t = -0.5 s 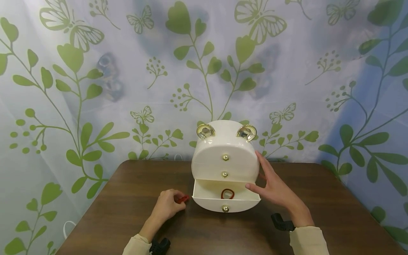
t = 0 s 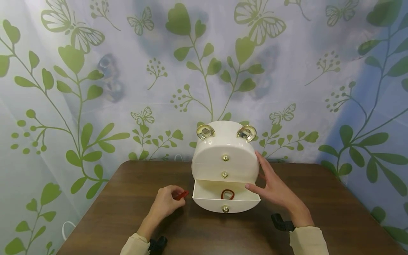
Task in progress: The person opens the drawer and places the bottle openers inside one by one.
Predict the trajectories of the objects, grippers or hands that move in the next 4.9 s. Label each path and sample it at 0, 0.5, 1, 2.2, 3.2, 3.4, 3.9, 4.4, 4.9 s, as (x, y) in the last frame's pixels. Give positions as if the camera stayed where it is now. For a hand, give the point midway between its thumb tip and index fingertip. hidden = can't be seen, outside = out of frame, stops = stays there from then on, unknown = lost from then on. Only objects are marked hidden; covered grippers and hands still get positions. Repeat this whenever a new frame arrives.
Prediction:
red bottle opener: (182, 195) (182, 189) (186, 185) (202, 180) (213, 183) (214, 183) (229, 197) stops
left hand: (186, 198) (187, 191) (191, 186) (207, 182) (219, 185) stops

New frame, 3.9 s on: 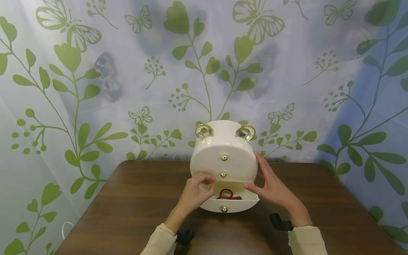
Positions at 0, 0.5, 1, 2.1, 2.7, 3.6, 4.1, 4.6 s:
left hand: (217, 186) (217, 186) (219, 186) (223, 209) (227, 210) (226, 209) (226, 205) (226, 200)

